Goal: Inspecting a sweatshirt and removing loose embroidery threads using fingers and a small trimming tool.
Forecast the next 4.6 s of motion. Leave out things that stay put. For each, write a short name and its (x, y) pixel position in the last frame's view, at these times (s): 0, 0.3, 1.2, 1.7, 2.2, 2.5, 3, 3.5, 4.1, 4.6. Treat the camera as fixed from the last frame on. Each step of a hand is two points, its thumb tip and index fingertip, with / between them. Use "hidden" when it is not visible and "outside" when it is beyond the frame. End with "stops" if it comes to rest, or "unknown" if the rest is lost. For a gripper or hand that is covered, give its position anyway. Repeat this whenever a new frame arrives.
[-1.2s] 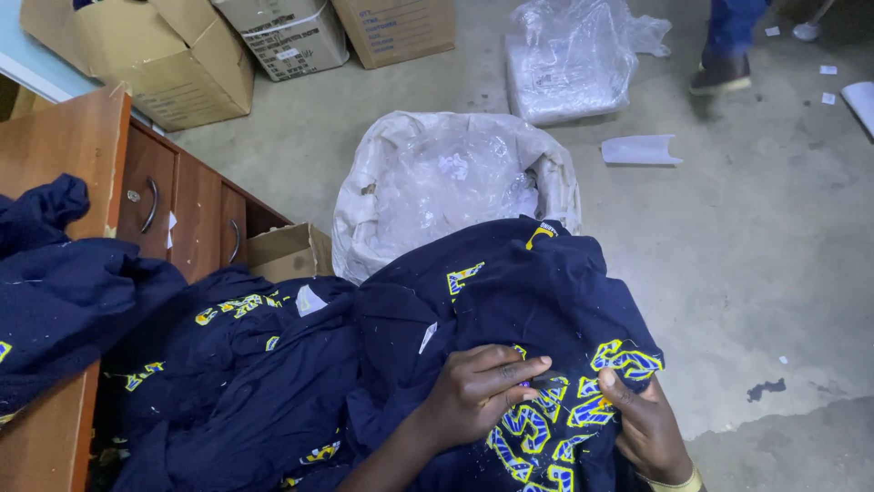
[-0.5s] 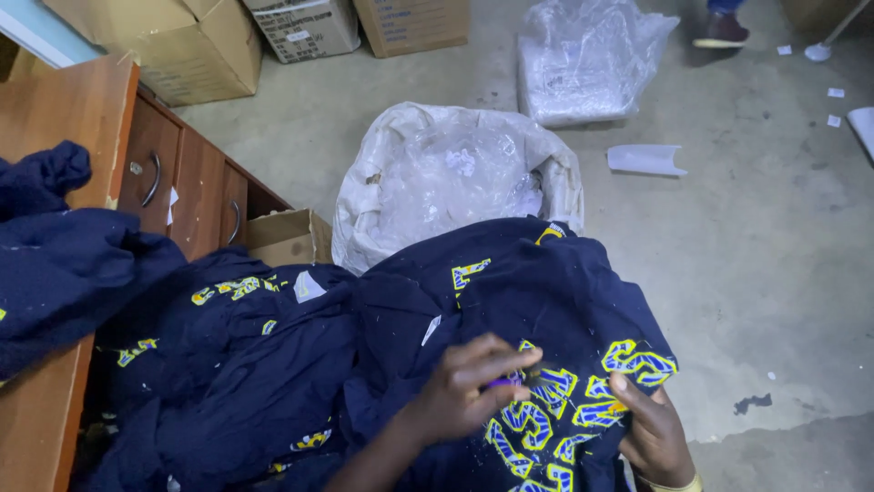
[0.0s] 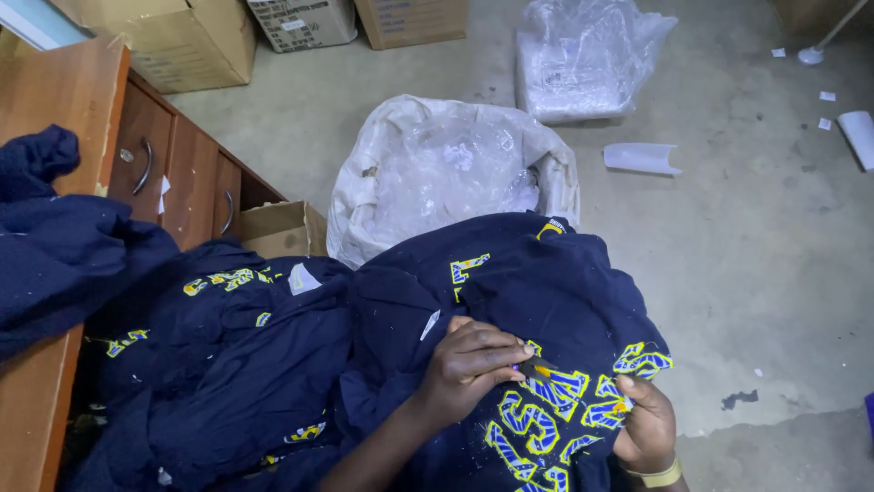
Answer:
navy sweatshirt with embroidered letters: (533, 348) (532, 347) (534, 344) (535, 346) (533, 350) (533, 350) (532, 349) (531, 344) (523, 356) (526, 369)
small purple thread snips: (524, 368) (520, 367) (536, 368) (519, 360) (521, 385) (518, 380) (525, 375) (528, 379) (516, 477) (551, 451)
left hand: (526, 374)/(528, 355) (529, 376)/(531, 355) (543, 372)/(543, 355) (525, 368)/(523, 343) (524, 387)/(523, 364) (519, 387)/(523, 366) (522, 375)/(526, 364) (531, 383)/(530, 360) (551, 473)/(554, 488) (563, 438)/(587, 417)
right hand: (620, 376)/(599, 341) (620, 374)/(597, 342) (621, 378)/(602, 346) (626, 379)/(606, 347) (639, 383)/(611, 353) (638, 380)/(609, 345) (639, 379)/(611, 341) (636, 387)/(614, 347) (610, 368)/(598, 343) (609, 371)/(594, 341)

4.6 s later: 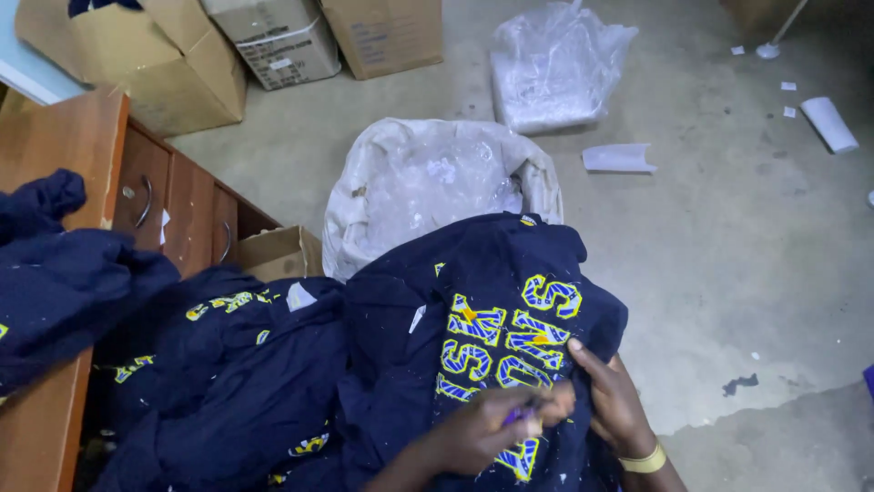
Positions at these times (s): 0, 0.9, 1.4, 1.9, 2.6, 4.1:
navy sweatshirt with embroidered letters: (503, 348) (509, 327) (508, 329) (511, 328) (507, 329) (500, 331)
small purple thread snips: (522, 411) (526, 353) (528, 355) (523, 354) hidden (507, 374)
left hand: (530, 398)/(552, 379) (516, 355)/(531, 336) (515, 358)/(539, 344) (517, 357)/(533, 334) (511, 348)/(537, 343) (512, 381)/(520, 348)
right hand: (574, 340)/(563, 318) (559, 321)/(551, 300) (558, 323)/(553, 300) (562, 326)/(561, 304) (554, 335)/(547, 309) (552, 358)/(543, 324)

